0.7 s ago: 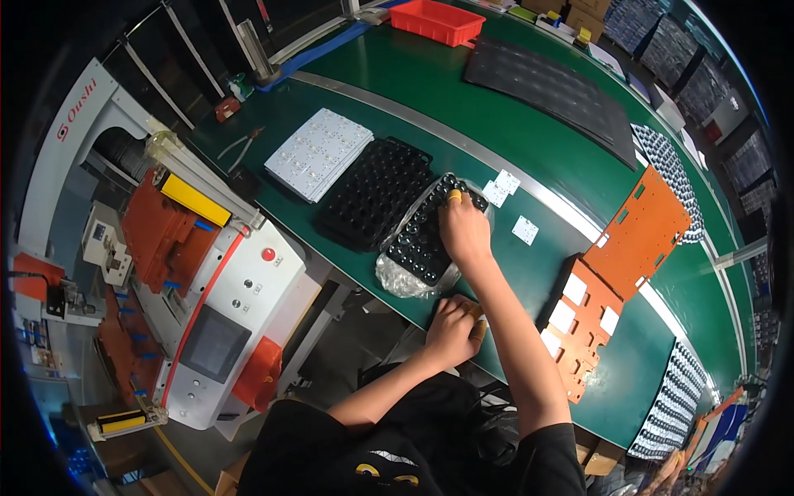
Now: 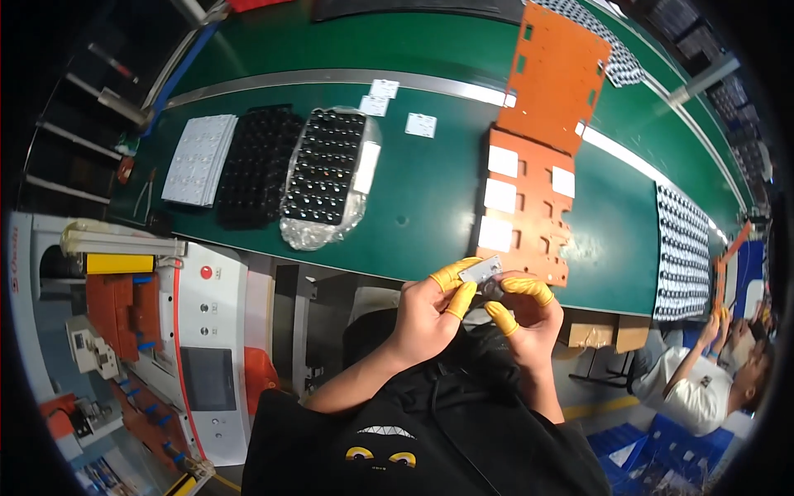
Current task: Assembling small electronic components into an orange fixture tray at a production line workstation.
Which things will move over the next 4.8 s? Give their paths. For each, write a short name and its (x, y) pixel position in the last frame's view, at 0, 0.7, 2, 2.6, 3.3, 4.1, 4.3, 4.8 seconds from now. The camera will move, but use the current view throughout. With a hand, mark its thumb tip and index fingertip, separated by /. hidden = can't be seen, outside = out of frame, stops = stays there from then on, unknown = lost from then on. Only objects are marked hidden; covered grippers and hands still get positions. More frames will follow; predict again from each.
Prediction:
small white circuit board: (480, 269) (514, 300) (582, 227) (565, 220) stops
small white circuit board: (421, 124) (421, 124) (421, 124) (433, 185) (432, 197) (432, 210) (438, 218) (451, 250)
small black lens piece: (493, 289) (509, 311) hidden hidden hidden hidden hidden hidden
small black lens piece: hidden hidden hidden hidden hidden hidden (519, 296) (483, 294)
left hand: (469, 285)/(475, 257) (496, 326)/(507, 294) (462, 232)/(453, 175) (446, 219)/(443, 198) (435, 223)/(423, 200) (437, 230)/(438, 213) (437, 228)/(425, 201) (441, 258)/(438, 235)
right hand: (488, 310)/(503, 285) (501, 323)/(518, 308) (584, 236)/(582, 241) (573, 220)/(575, 223) (342, 130)/(340, 107) (480, 264)/(480, 239) (519, 306)/(525, 283) (477, 309)/(492, 288)

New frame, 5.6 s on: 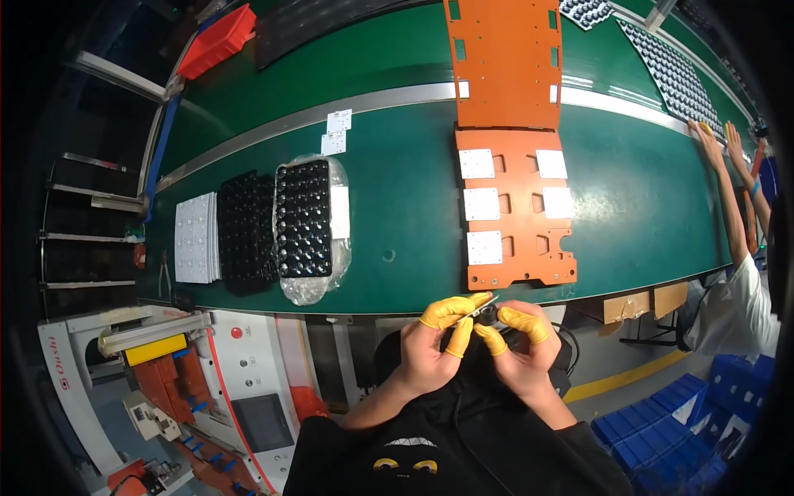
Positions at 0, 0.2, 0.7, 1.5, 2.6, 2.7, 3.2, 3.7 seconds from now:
small white circuit board: (481, 308) (488, 312) (489, 322) (531, 312) (557, 243) (557, 243) (557, 243) hidden
orange hinged fixture lid: (506, 57) (506, 57) (506, 57) (506, 57) (506, 57) (506, 57) (541, 168) (508, 201)
left hand: (468, 321)/(471, 299) (471, 328)/(474, 307) (476, 340)/(475, 319) (472, 335)/(482, 326) (416, 270)/(418, 259) (416, 270)/(418, 259) (420, 270)/(424, 260) (412, 270)/(416, 261)
right hand: (482, 328)/(502, 313) (488, 332)/(509, 319) (487, 341)/(506, 324) (540, 311)/(540, 305) (568, 195)/(588, 141) (562, 122)/(573, 95) (634, 151)/(599, 155) (566, 227)/(567, 217)

